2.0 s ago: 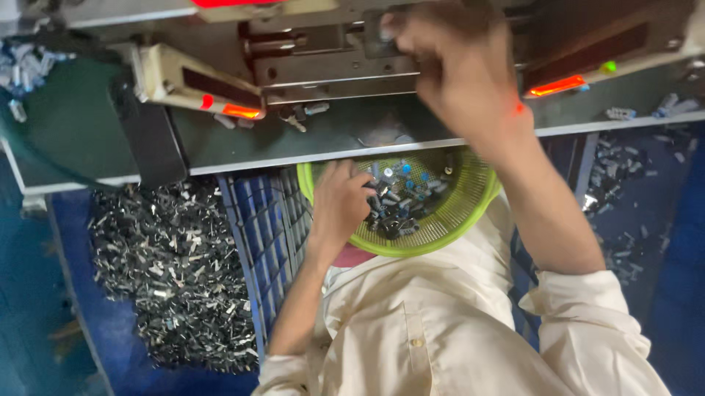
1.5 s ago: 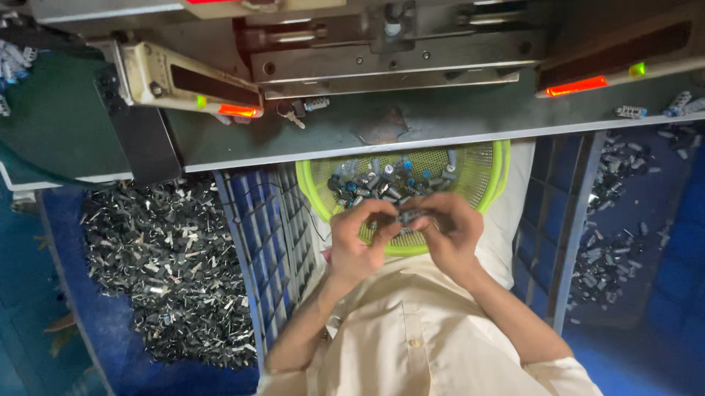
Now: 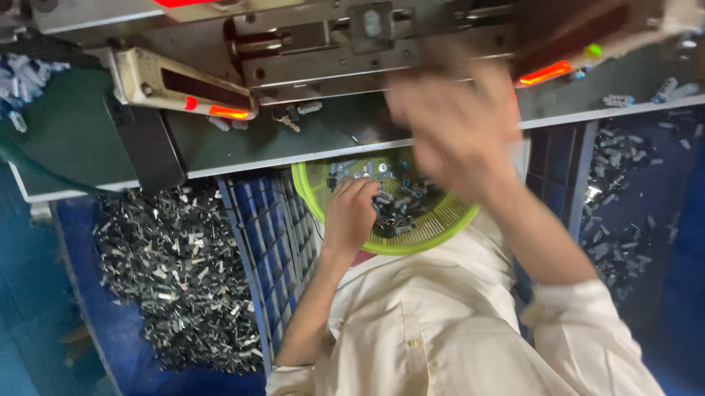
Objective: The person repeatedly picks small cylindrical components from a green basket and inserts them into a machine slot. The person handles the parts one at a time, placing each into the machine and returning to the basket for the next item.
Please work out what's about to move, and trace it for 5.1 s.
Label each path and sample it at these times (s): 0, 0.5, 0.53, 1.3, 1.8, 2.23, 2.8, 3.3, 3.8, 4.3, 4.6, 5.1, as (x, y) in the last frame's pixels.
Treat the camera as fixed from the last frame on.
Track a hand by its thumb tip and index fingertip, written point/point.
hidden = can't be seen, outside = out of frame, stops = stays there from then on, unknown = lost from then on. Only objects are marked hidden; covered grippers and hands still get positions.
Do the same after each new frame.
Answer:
small grey lock cylinder: hidden (412, 201) (415, 201) (412, 100) (385, 23) (385, 23) hidden hidden hidden hidden hidden hidden
small grey lock cylinder: hidden hidden hidden hidden hidden (385, 205) (422, 177) (388, 18) (372, 27) hidden hidden hidden
left hand: (365, 198)/(375, 190) (402, 208)/(402, 206) (402, 206)/(401, 204) (368, 203)/(377, 190) (362, 210)/(364, 208) (376, 210)/(371, 196) (344, 246)/(351, 238) (412, 210)/(420, 196) (416, 199)/(422, 187) (435, 217)/(438, 204) (420, 217)/(420, 196) (413, 230)/(408, 225)
right hand: (415, 121)/(395, 104) (424, 207)/(432, 192) (423, 208)/(429, 194) (420, 105)/(434, 90) (411, 86)/(391, 69) (398, 209)/(389, 198) (414, 174)/(432, 163) (399, 18)/(390, 13) (452, 185)/(449, 183) (456, 208)/(465, 190) (436, 215)/(442, 207) (428, 215)/(447, 206)

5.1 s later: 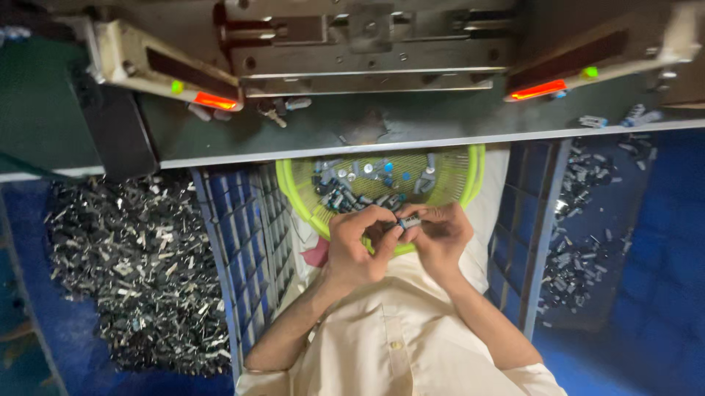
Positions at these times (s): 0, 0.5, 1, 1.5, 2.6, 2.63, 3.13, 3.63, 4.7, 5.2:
small grey lock cylinder: (410, 222) (390, 140) (361, 22) (361, 35) hidden hidden hidden hidden hidden hidden
small grey lock cylinder: hidden hidden hidden hidden (440, 123) (426, 100) (383, 25) (380, 33) hidden hidden
left hand: (395, 234)/(392, 228) (351, 215)/(353, 205) (392, 220)/(374, 203) (389, 218)/(398, 205) (357, 214)/(368, 212) (354, 219)/(367, 218) (328, 238)/(357, 234) (379, 226)/(371, 212) (381, 215)/(381, 207) (410, 223)/(405, 203)
right hand: (410, 220)/(428, 211) (390, 66)/(389, 46) (407, 57)/(389, 47) (419, 223)/(413, 207) (432, 122)/(456, 116) (429, 105)/(438, 98) (424, 69)/(403, 58) (396, 221)/(409, 210) unknown

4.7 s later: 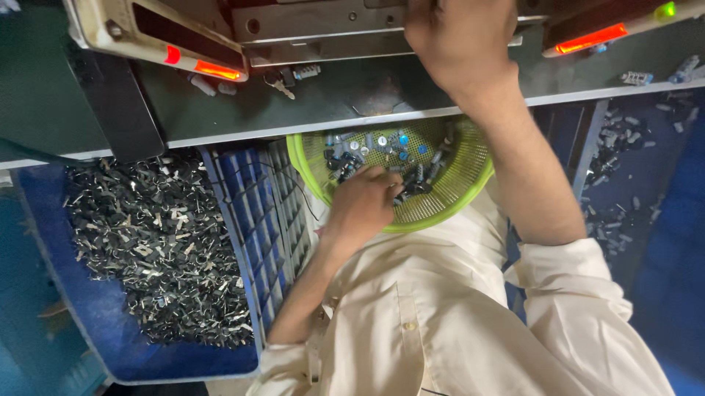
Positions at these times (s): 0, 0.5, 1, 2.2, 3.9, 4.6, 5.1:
small grey lock cylinder: hidden hidden hidden hidden hidden (435, 189) (410, 8)
left hand: (396, 190)/(396, 181) (425, 197)/(420, 176) (419, 198)/(419, 186) (390, 193)/(377, 170) (387, 195)/(386, 189) (416, 208)/(413, 198) (251, 325)/(271, 327)

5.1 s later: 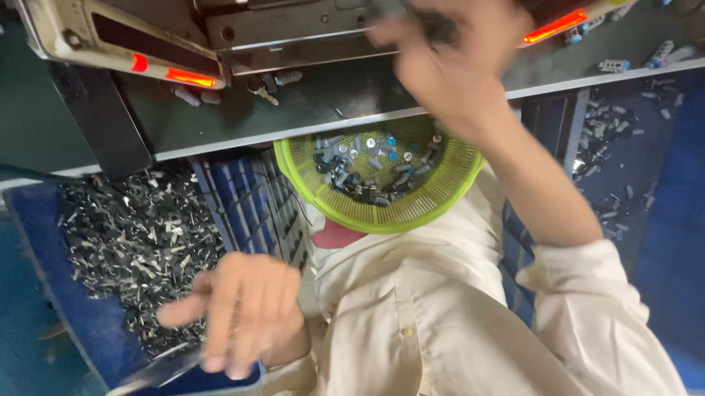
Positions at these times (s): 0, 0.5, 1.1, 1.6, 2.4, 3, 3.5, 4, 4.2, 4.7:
small grey lock cylinder: hidden hidden hidden hidden (407, 185) (431, 179) (404, 122) (365, 39) outside outside
left hand: (243, 330)/(263, 331) (399, 188)/(396, 186) (393, 199)/(388, 190) (388, 206)/(383, 194) (398, 187)/(381, 171) (389, 228)/(383, 220) (394, 185)/(391, 176) (400, 184)/(403, 173) (401, 207)/(397, 193) (427, 203)/(422, 179)

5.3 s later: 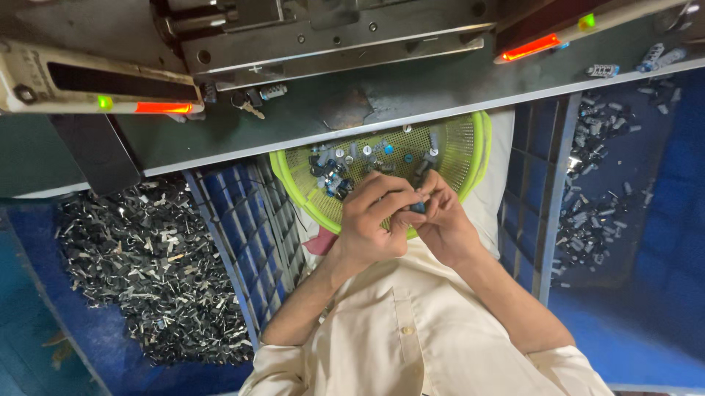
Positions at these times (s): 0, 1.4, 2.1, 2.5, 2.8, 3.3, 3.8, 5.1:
small grey lock cylinder: hidden hidden hidden (393, 191) (400, 194) (426, 177) (414, 125) hidden
left hand: (424, 210)/(418, 197) (342, 186)/(329, 159) (368, 205)/(378, 177) (377, 214)/(384, 179) (388, 203)/(382, 191) (365, 204)/(364, 196) (350, 212)/(357, 210) (380, 207)/(373, 196)
right hand: (420, 209)/(427, 193) (387, 32)/(376, 29) (390, 206)/(386, 174) (393, 199)/(392, 174) (400, 198)/(415, 185) (420, 184)/(430, 163) (421, 119)/(451, 115) (396, 186)/(416, 172)

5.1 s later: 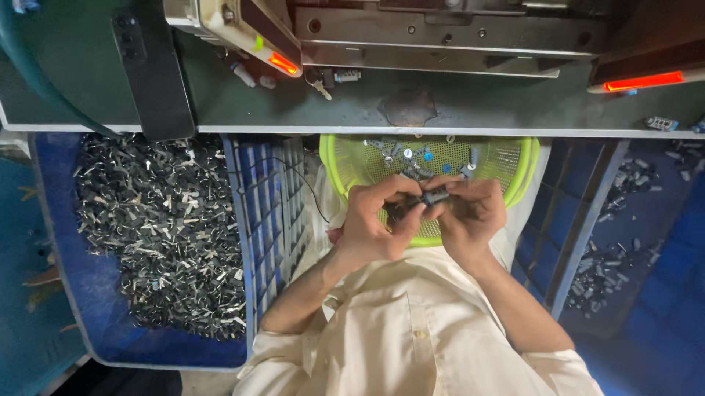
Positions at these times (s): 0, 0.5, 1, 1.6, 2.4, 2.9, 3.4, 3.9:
small grey lock cylinder: hidden hidden hidden (422, 219) (514, 181) outside hidden hidden
left hand: (419, 211)/(415, 199) (399, 208)/(397, 198) (419, 201)/(424, 194) (434, 220)/(438, 210) (386, 213)/(389, 209) (410, 214)/(414, 204) (397, 228)/(398, 203) (401, 233)/(400, 220)
right hand: (431, 196)/(456, 186) (490, 53)/(498, 61) (470, 59)/(464, 50) (419, 219)/(416, 212) (512, 181)/(518, 173) (670, 154)/(696, 162) (429, 220)/(434, 205) (432, 216)/(427, 204)

